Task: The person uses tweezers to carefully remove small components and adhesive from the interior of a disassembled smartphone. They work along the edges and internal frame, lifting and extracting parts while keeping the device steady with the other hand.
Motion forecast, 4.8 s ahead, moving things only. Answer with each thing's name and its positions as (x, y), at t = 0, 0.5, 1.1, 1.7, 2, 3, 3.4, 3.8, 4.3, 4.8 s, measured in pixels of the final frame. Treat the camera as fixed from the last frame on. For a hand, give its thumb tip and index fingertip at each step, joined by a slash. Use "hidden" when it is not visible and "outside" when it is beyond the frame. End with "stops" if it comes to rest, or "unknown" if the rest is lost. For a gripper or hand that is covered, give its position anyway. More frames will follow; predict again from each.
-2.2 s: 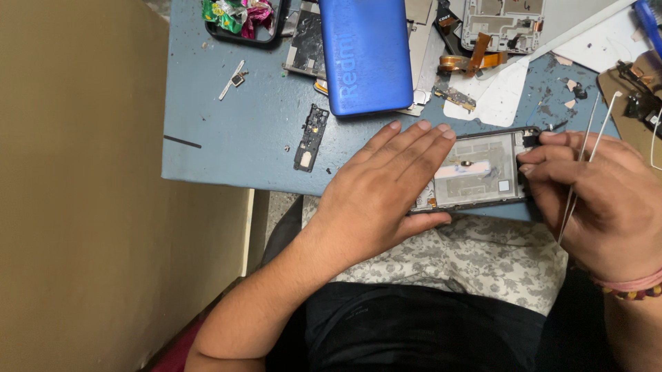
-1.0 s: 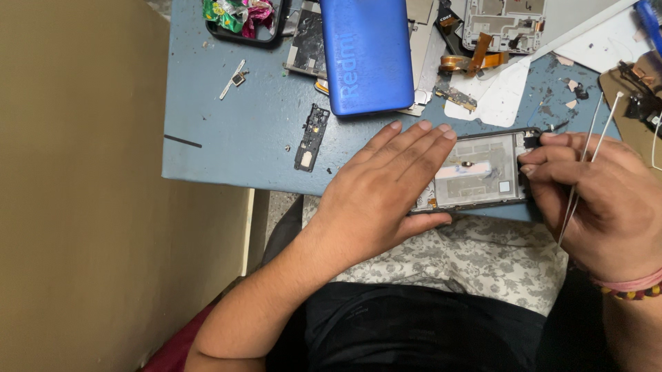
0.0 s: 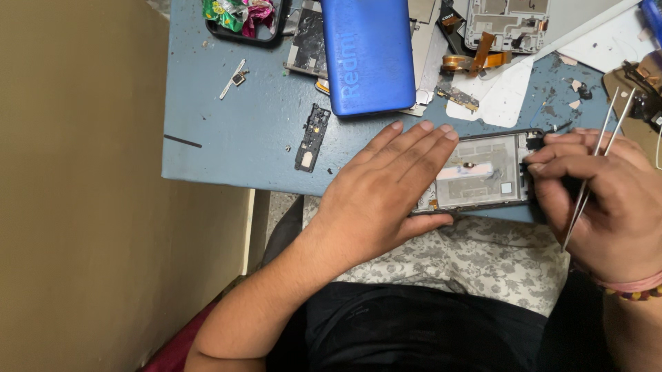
metal tweezers: (593, 168) (602, 169) (557, 176) (532, 178) (531, 193) (602, 196) (644, 174) outside (638, 235) (618, 259)
right hand: (537, 170)/(551, 173) (539, 172)/(560, 172) (491, 187)/(512, 183) (477, 193)/(489, 189) (485, 194)/(495, 194) (529, 203)/(547, 197) outside/(631, 210) outside/(648, 207) (593, 218)/(616, 220) (565, 227)/(597, 227)

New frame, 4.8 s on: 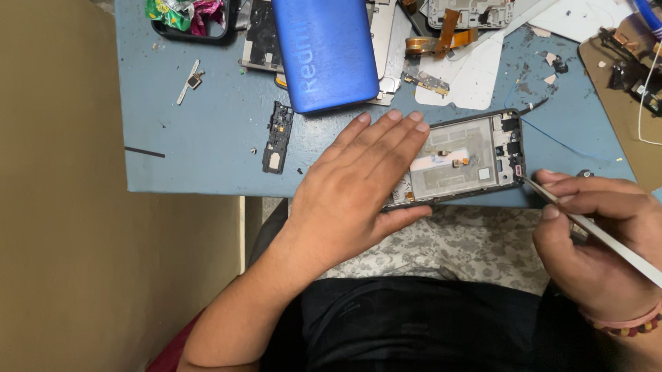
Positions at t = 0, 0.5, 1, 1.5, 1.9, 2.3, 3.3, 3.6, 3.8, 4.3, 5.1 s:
metal tweezers: (600, 236) (599, 236) (597, 239) (596, 230) (595, 224) (557, 244) (560, 237) (571, 234) (583, 231) (583, 227) (595, 221)
right hand: (546, 207)/(577, 204) (546, 203)/(566, 201) (548, 208)/(576, 202) (541, 202)/(564, 198) (541, 197)/(554, 191) (527, 213)/(530, 205) (523, 196)/(527, 194) (518, 198)/(533, 192) (523, 194)/(538, 189) (514, 192)/(534, 180) (513, 188)/(527, 187)

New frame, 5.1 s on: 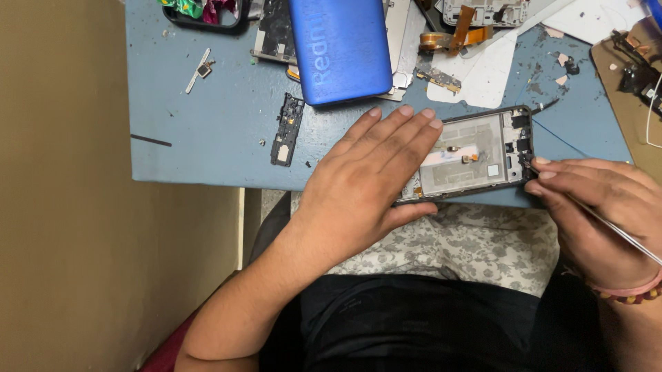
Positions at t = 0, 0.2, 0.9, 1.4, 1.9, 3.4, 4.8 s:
metal tweezers: (608, 224) (612, 213) (613, 201) (615, 201) (614, 213) (612, 239) (602, 235)
left hand: (435, 215)/(434, 123) (435, 216)/(434, 124) (435, 215)/(435, 123) (435, 216)/(435, 124) (436, 220)/(431, 116) (483, 220)/(495, 115) (488, 224)/(495, 144)
right hand: (525, 189)/(540, 188) (533, 181)/(548, 181) (545, 178)/(558, 180) (541, 177)/(551, 180) (536, 182)/(547, 177) (533, 190)/(546, 186) (523, 217)/(549, 204)

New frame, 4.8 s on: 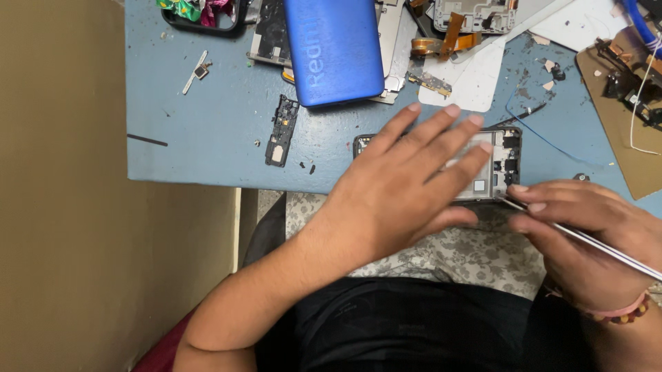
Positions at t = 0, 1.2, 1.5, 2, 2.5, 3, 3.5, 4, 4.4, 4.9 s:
metal tweezers: (588, 239) (604, 222) (606, 218) (597, 213) (550, 241) (526, 248) (511, 233) (508, 219) (498, 259) (470, 259)
left hand: (476, 226)/(483, 148) (420, 166)/(428, 151) (406, 154)/(416, 137) (385, 210)/(373, 142) (387, 218)/(374, 135) (397, 217)/(374, 134) (395, 214)/(373, 143) stops
right hand: (512, 220)/(536, 208) (546, 211)/(568, 206) (548, 201)/(569, 199) (543, 197)/(568, 189) (509, 232)/(525, 214) (479, 240)/(484, 226) (452, 218)/(465, 208) (452, 214)/(462, 203) (446, 236)/(452, 223) (435, 234)/(447, 229)

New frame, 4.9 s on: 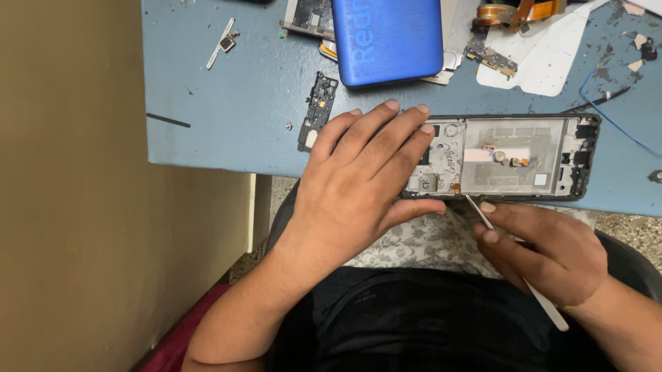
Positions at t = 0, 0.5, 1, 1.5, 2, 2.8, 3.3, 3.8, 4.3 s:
metal tweezers: (516, 265) (498, 257) (520, 264) (561, 255) (495, 259) (483, 249) (511, 267) (489, 253) (494, 258)
right hand: (475, 233)/(491, 229) (473, 229)/(481, 211) (472, 231)/(489, 222) (493, 222)/(511, 212) (469, 227)/(472, 223) (459, 222)/(466, 223) (471, 226)/(489, 225) (467, 217)/(471, 218) (462, 227)/(476, 227)

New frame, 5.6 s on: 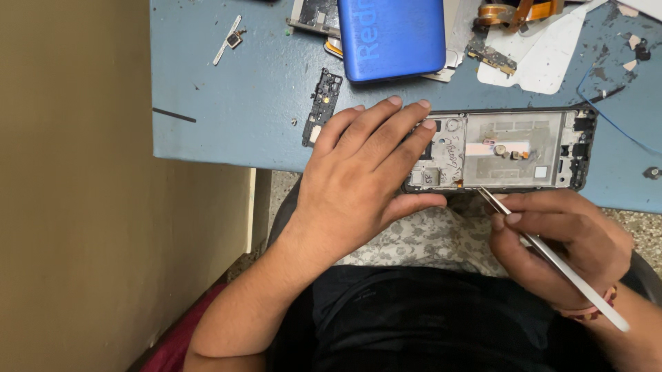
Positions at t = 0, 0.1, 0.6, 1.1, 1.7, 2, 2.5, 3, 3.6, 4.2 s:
metal tweezers: (551, 258) (542, 261) (495, 249) (485, 244) (552, 269) (558, 266) (555, 260) (510, 261) (507, 255) (558, 236)
right hand: (492, 226)/(518, 219) (489, 230)/(504, 223) (476, 217)/(480, 221) (471, 216)/(472, 217) (499, 226)/(524, 218) (504, 220)/(527, 212) (495, 220)/(514, 208) (476, 223)/(485, 222) (471, 222)/(482, 221) (476, 212)/(490, 205)

